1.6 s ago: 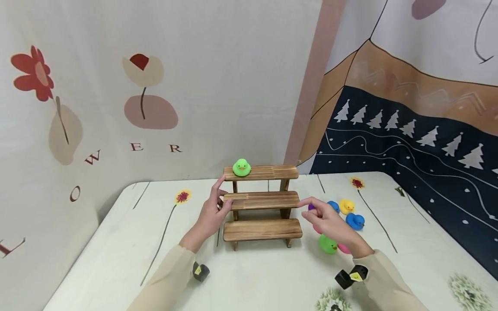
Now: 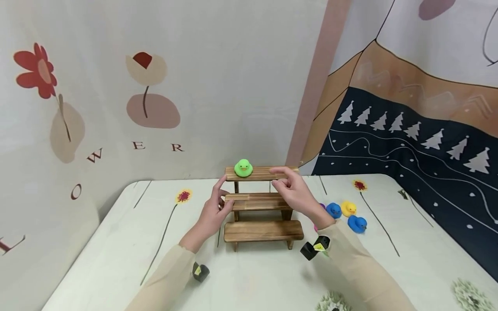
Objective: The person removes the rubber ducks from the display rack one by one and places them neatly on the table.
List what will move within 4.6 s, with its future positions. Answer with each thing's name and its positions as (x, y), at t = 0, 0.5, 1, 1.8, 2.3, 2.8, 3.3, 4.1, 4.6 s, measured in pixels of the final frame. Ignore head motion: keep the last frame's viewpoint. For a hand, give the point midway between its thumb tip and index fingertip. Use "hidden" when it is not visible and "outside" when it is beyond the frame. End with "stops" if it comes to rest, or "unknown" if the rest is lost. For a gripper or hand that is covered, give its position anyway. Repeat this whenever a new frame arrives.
green rubber duck: (244, 168) (244, 168) (244, 168) (243, 168) (244, 169) (245, 170) (251, 172) (262, 176) (267, 178)
right hand: (264, 177) (257, 169) (252, 160) (236, 162) (235, 164) (237, 166) (242, 168) (255, 174) (260, 175)

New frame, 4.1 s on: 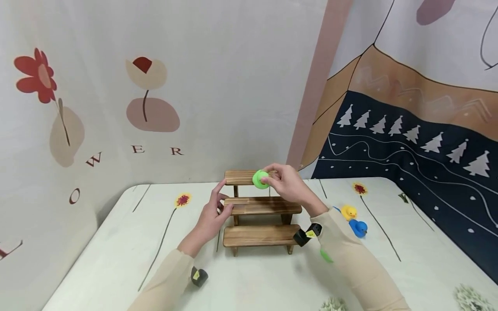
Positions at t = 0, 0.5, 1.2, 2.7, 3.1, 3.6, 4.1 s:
green rubber duck: (261, 179) (267, 181) (279, 184) (319, 204) (330, 210) (344, 225) (360, 236)
right hand: (254, 177) (259, 178) (273, 182) (314, 203) (327, 207) (340, 222) (356, 231)

